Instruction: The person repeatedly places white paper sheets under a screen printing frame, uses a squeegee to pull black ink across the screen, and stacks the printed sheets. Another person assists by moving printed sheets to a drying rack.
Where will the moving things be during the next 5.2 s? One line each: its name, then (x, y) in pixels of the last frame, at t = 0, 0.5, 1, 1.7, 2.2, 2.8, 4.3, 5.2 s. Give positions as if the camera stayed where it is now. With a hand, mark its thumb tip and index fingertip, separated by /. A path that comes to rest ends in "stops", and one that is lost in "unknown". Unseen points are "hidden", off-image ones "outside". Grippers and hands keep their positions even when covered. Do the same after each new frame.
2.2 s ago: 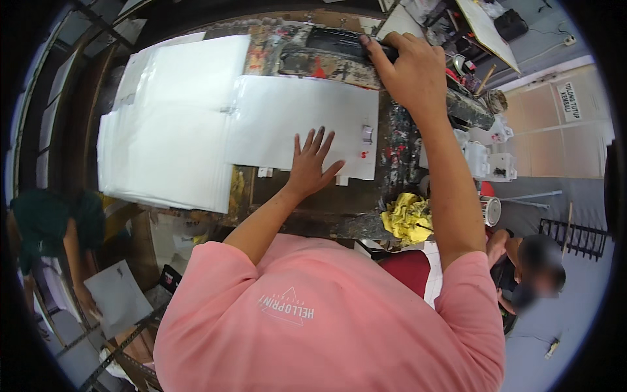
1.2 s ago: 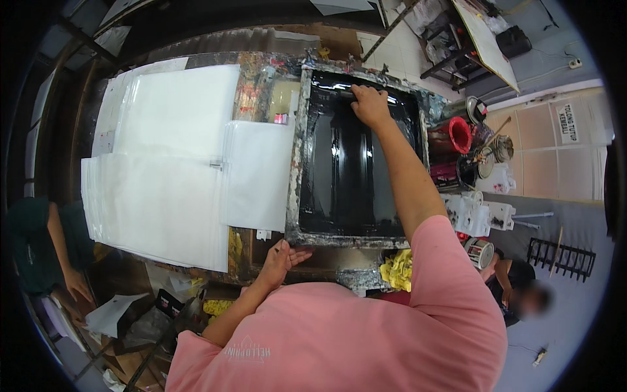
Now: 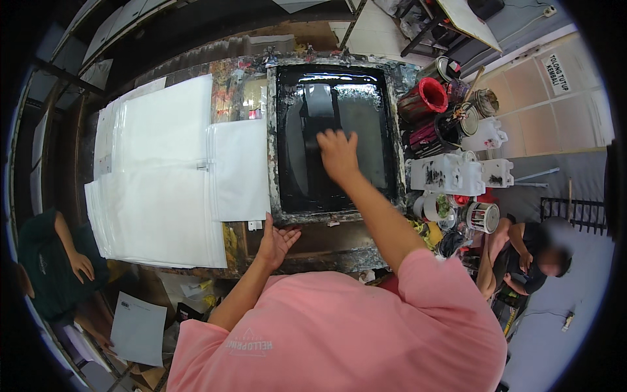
ink-stained screen printing frame: (333, 139) (345, 142) (354, 102) (352, 108) (355, 106) (358, 112) (343, 140) (356, 101)
small black squeegee: (328, 139) (334, 193) (355, 85) (350, 97) (351, 87) (348, 96) (341, 186) (352, 84)
translucent white sheet: (241, 171) (241, 171) (285, 173) (268, 211) (133, 361) stops
translucent white sheet: hidden hidden hidden hidden (292, 167) (288, 170) (235, 182) (287, 180)
left hand: (265, 212)/(285, 219) (252, 215)/(280, 211) (267, 217)/(233, 199) (225, 193)/(197, 185) (311, 209)/(312, 190) (326, 207)/(319, 184) (246, 215)/(278, 201) (261, 196)/(230, 181)
right hand: (325, 146)/(320, 136) (329, 200)/(337, 181) (328, 92)/(366, 79) (327, 102)/(361, 86) (323, 92)/(362, 82) (323, 103)/(362, 87) (324, 195)/(345, 173) (325, 87)/(359, 73)

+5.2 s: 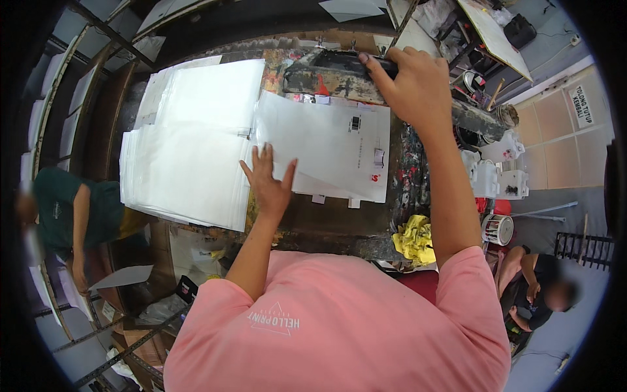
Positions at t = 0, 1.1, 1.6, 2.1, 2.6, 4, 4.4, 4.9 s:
ink-stained screen printing frame: (387, 86) (386, 94) (372, 126) (368, 125) (368, 125) (387, 92) (387, 84) (390, 93)
small black squeegee: (384, 66) (380, 72) (361, 166) (359, 134) (362, 172) (379, 77) (384, 61) (382, 67)
translucent white sheet: (321, 145) (120, 215) (120, 215) (120, 215) (120, 215) (120, 215) (120, 215) hidden
translucent white sheet: hidden (321, 156) (279, 143) (279, 143) (279, 143) (256, 153) (94, 158) (94, 158)
translucent white sheet: hidden hidden hidden hidden hidden (355, 162) (325, 146) (326, 152)
left hand: (294, 165)/(268, 147) (341, 198)/(342, 178) (262, 172)/(300, 178) (285, 182)/(299, 199) (279, 181)/(306, 189) (208, 172)/(187, 164) (347, 211)/(338, 179) (348, 213)/(338, 179)
right hand: (363, 62)/(390, 61) (359, 71)/(391, 68) (362, 171)/(364, 157) (360, 143)/(355, 130) (358, 181)/(362, 163) (361, 75)/(390, 78) (365, 58)/(391, 54) (361, 66)/(391, 65)

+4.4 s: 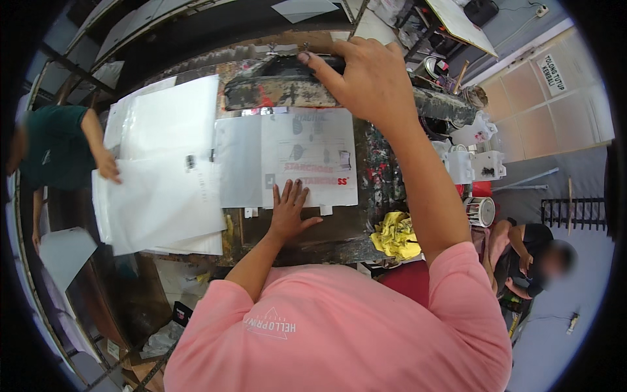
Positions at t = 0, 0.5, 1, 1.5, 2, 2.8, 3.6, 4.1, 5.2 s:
ink-stained screen printing frame: (338, 86) (343, 95) (329, 131) (328, 134) (330, 129) (335, 83) (333, 97) (341, 102) (330, 87)
small black squeegee: (329, 64) (329, 71) (327, 173) (320, 124) (324, 180) (335, 60) (332, 96) (334, 99) (358, 114)
translucent white sheet: (285, 159) (288, 163) (239, 162) (239, 162) (239, 162) (287, 162) (165, 174) stops
left hand: (320, 218)/(306, 187) (320, 220)/(305, 187) (237, 197)/(274, 200) (253, 200)/(281, 210) (242, 202)/(274, 204) (277, 210)/(243, 188) (149, 234)/(133, 242) (191, 252)/(181, 247) (128, 202)/(111, 193)
right hand: (307, 64)/(337, 55) (305, 74)/(339, 67) (329, 183)/(323, 167) (321, 135)/(315, 121) (318, 191)/(327, 173) (310, 57)/(343, 56) (308, 92)/(336, 84) (314, 97)/(338, 90) (351, 108)/(367, 100)

